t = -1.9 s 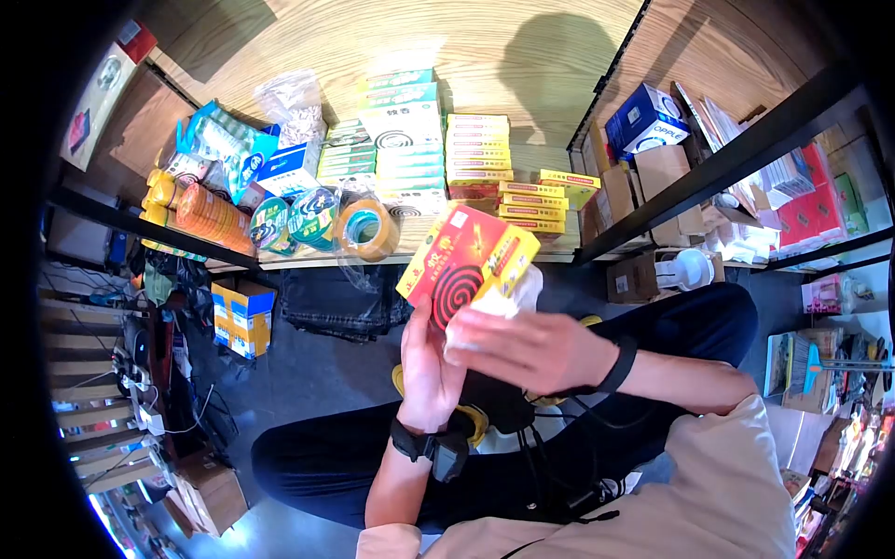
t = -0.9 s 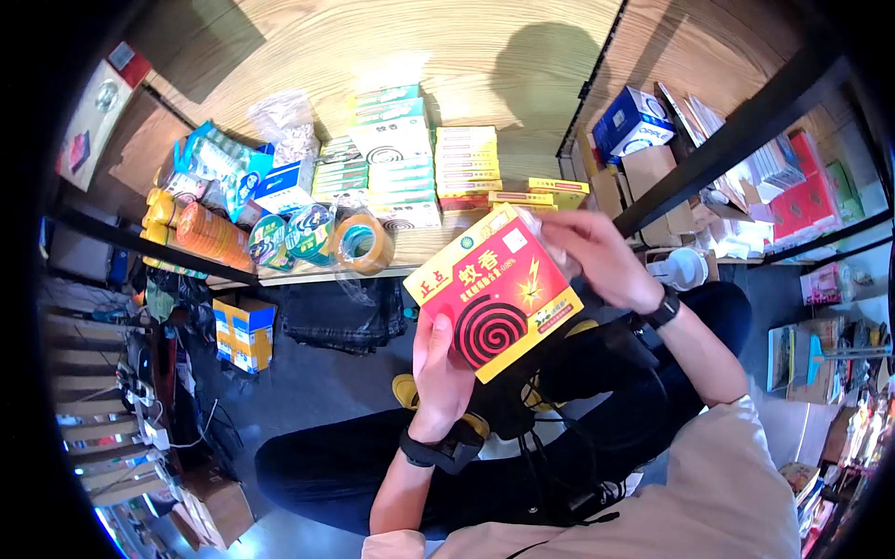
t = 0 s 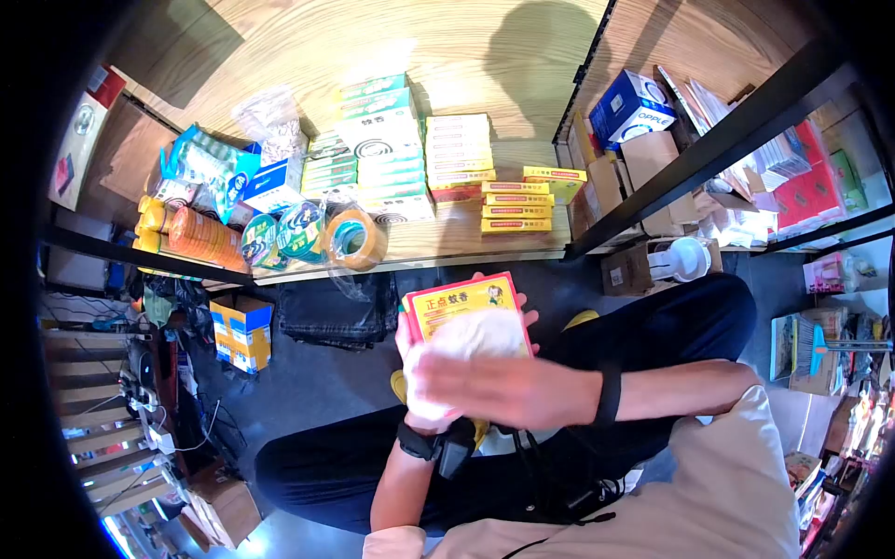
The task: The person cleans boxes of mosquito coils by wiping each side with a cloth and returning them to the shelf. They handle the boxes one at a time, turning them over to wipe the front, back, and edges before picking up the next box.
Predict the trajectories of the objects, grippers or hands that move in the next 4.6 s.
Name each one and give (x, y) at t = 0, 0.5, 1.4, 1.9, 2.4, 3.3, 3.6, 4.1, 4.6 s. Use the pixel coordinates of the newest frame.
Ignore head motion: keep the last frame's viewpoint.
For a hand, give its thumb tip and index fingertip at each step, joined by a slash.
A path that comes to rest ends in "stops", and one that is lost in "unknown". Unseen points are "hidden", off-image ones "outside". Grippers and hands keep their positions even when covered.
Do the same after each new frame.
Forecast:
white wiping cloth: (478, 337) (504, 283) (538, 335) (550, 113) hidden hidden hidden (496, 197) (472, 334)
red and yellow mosquito coil box: (467, 324) (481, 364) (474, 332) (515, 120) (535, 153) (543, 153) stops
red and yellow mosquito coil box: (461, 183) (461, 183) (461, 183) (461, 183) (461, 183) (461, 183) (456, 180) (418, 238) (471, 289)
left hand: (398, 301)/(492, 274) (404, 311)/(469, 290) (508, 366)/(426, 287) (461, 342)/(388, 293) (451, 342)/(421, 303) (462, 349)/(436, 315) (457, 346)/(434, 316) (431, 333)/(364, 283) (454, 322)/(433, 301)
right hand: (471, 401)/(427, 381) (490, 347)/(443, 314) (502, 312)/(497, 304) (542, 113)/(548, 96) (555, 138)/(551, 135) (470, 175)/(463, 164) (467, 169)/(459, 156) (462, 224)/(466, 180) (514, 346)/(473, 304)

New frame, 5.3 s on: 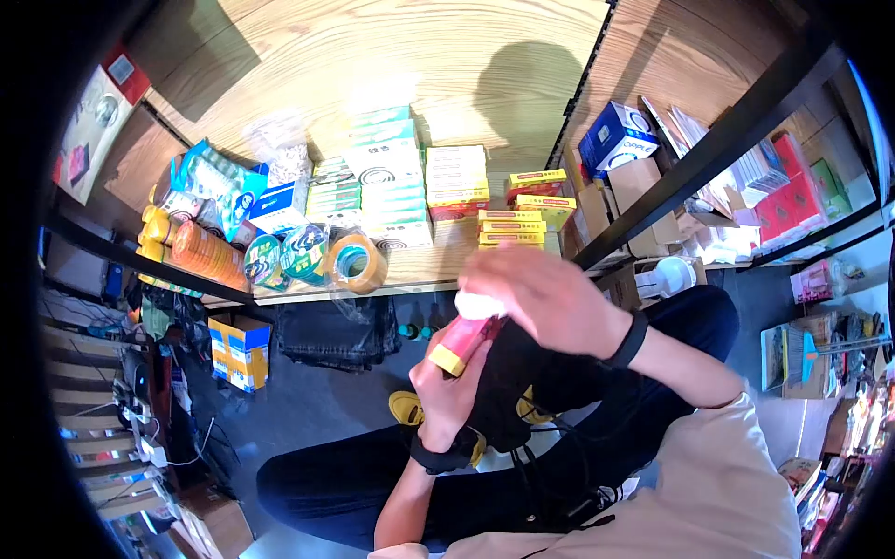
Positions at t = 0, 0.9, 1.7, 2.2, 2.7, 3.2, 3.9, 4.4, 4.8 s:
white wiping cloth: (478, 303) (487, 269) (514, 243) (506, 258) (521, 247) (487, 327) (466, 302) (477, 327) (535, 244)
red and yellow mosquito coil box: (464, 335) (442, 316) (460, 305) (436, 297) (453, 311) (394, 296) (477, 307) (476, 299) (470, 299)
left hand: (484, 341)/(466, 320) (447, 335)/(424, 309) (428, 331)/(441, 310) (426, 339)/(423, 303) (408, 333)/(428, 303) (362, 323)/(378, 298) (435, 346)/(454, 314) (468, 352)/(472, 317) (456, 337)/(440, 302)
right hand: (501, 299)/(472, 274) (501, 299)/(502, 276) (534, 254)/(512, 237) (513, 283)/(506, 258) (526, 260)/(516, 240) (513, 337)/(484, 300) (482, 370)/(469, 289) (495, 340)/(465, 301) (512, 271)/(508, 243)

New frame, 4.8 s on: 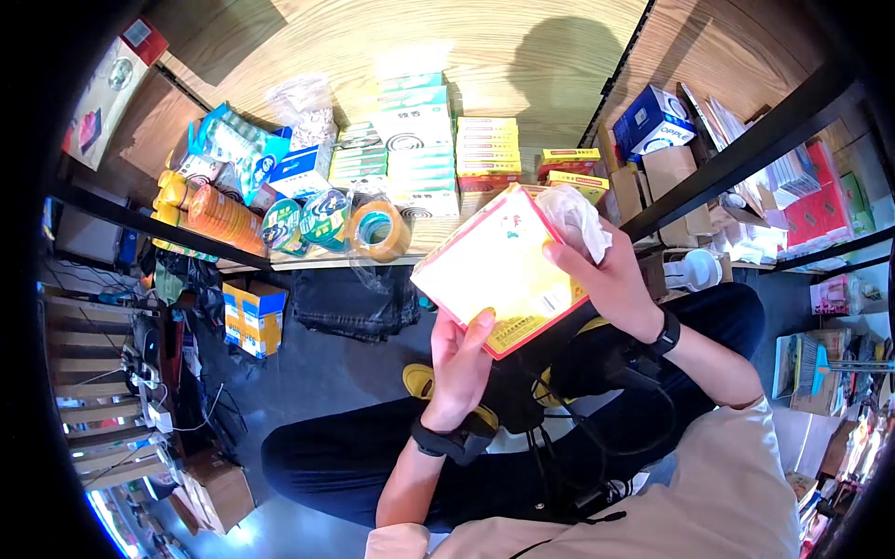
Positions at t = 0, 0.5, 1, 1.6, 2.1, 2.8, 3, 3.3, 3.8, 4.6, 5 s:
white wiping cloth: (575, 219) (490, 306) (490, 321) (545, 209) (576, 235) (597, 139) hidden hidden hidden hidden (534, 130)
red and yellow mosquito coil box: (501, 273) (506, 264) (479, 256) (446, 248) (463, 280) (535, 156) (539, 114) (547, 138) (550, 146) (568, 141) (568, 141)
left hand: (484, 312)/(468, 273) (523, 342)/(487, 279) (488, 326)/(459, 271) (446, 313)/(428, 262) (442, 308)/(429, 270) (462, 307)/(442, 277) (475, 322)/(467, 298) (480, 329)/(476, 313) (477, 321)/(476, 306) (485, 331)/(478, 317) (469, 309)/(432, 281)
right hand: (549, 245)/(546, 217) (505, 350)/(482, 275) (517, 342)/(481, 301) (565, 229)/(570, 223) (580, 213)/(581, 236) (573, 140)/(575, 118) (558, 101)/(562, 88) (565, 125)/(569, 118) (560, 131)/(559, 126) (498, 172)/(497, 159) (521, 133)/(511, 111)

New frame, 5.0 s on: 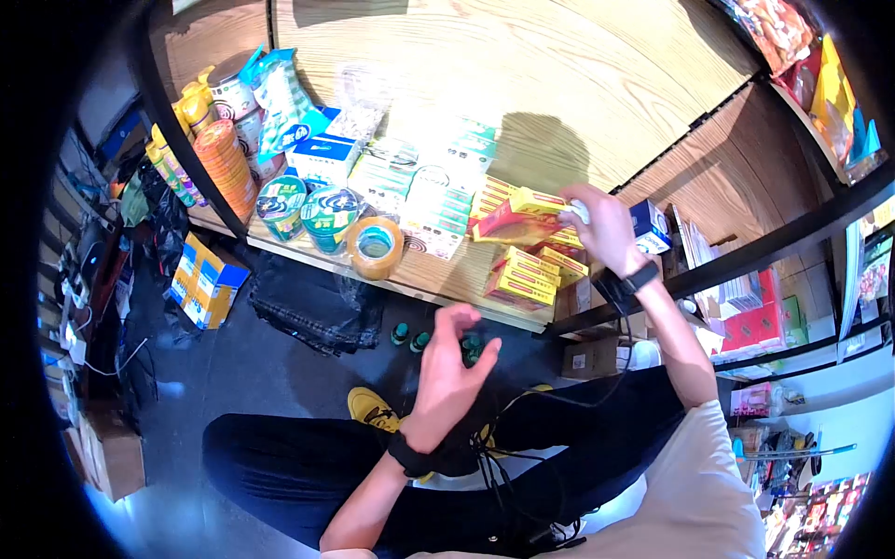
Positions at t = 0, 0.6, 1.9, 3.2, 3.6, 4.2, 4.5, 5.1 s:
white wiping cloth: (578, 212) (611, 318) hidden (521, 364) (526, 339) (502, 407) (597, 307) (559, 367)
red and yellow mosquito coil box: (520, 219) (509, 329) (491, 326) (529, 316) (542, 343) (531, 329) (524, 324) (532, 364)
left hand: (494, 339)/(470, 306) (502, 348)/(498, 318) (494, 354)/(480, 321) (496, 344)/(494, 323) (510, 363)/(505, 338) (477, 357)/(497, 346) (488, 333)/(497, 322) (527, 367)/(479, 308)
right hand: (566, 211)/(566, 191) (616, 306)/(617, 290) (565, 308)/(542, 290) (513, 373)/(512, 323) (531, 345)/(527, 298) (505, 397)/(485, 369) (588, 306)/(588, 285) (557, 316)/(514, 321)

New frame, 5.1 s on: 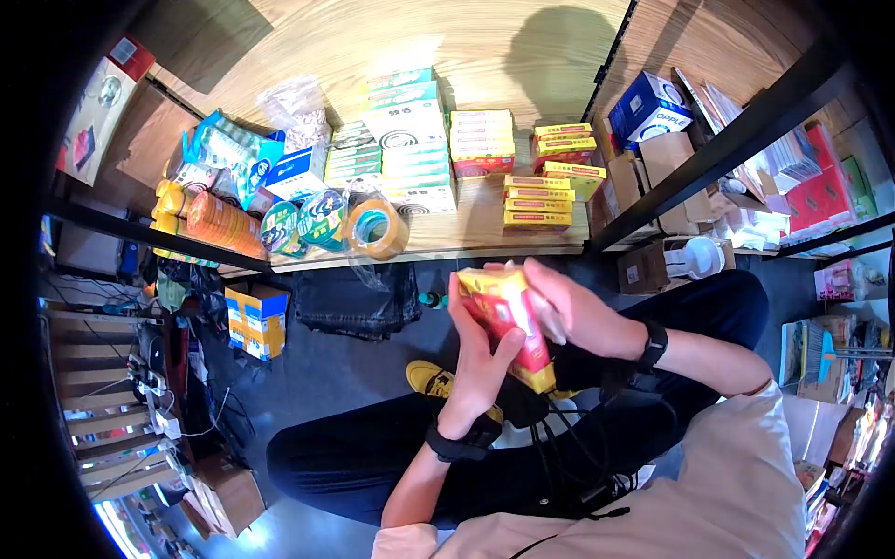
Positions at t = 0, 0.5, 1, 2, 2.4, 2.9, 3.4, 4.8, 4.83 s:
white wiping cloth: (548, 319) (492, 354) (508, 295) hidden hidden hidden hidden (554, 244) (545, 271)
red and yellow mosquito coil box: (508, 324) (512, 336) (491, 334) (532, 92) (537, 119) (545, 125) (566, 118) stops
red and yellow mosquito coil box: (482, 157) (482, 157) (482, 157) (482, 157) (482, 157) (482, 157) (478, 157) (492, 282) (498, 285)
left hand: (517, 322)/(450, 270) (441, 309)/(489, 282) (425, 306)/(485, 277) (452, 311)/(470, 299) (461, 322)/(482, 315) (468, 314)/(487, 309) (472, 323)/(493, 316) (489, 311)/(467, 285) (493, 317)/(475, 291)
right hand: (523, 259)/(486, 275) (500, 359)/(457, 318) (516, 301)/(488, 257) (549, 78)/(543, 63) (556, 106)/(554, 101) (547, 118)/(547, 115) (495, 150)/(493, 142) (557, 258)/(534, 210) (539, 293)/(514, 246)

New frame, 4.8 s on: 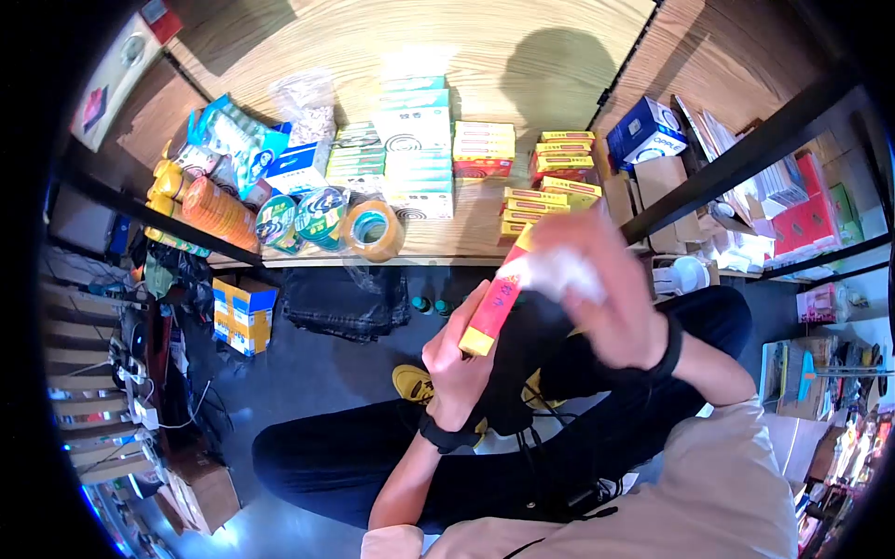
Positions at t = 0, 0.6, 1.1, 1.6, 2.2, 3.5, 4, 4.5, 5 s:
white wiping cloth: (559, 274) (508, 329) (553, 253) (521, 274) (576, 226) (564, 217) stops
red and yellow mosquito coil box: (499, 291) (525, 300) (500, 305) (469, 290) (525, 298) hidden (507, 278) stops
left hand: (495, 320)/(481, 293) (509, 339)/(502, 322) (502, 330)/(481, 297) (470, 302)/(462, 281) (487, 317)/(491, 283) unknown
right hand: (552, 294)/(533, 249) (520, 323)/(495, 295) (561, 240)/(526, 203) (533, 280)/(514, 226) (568, 229)/(553, 214) (581, 239)/(558, 192) stops

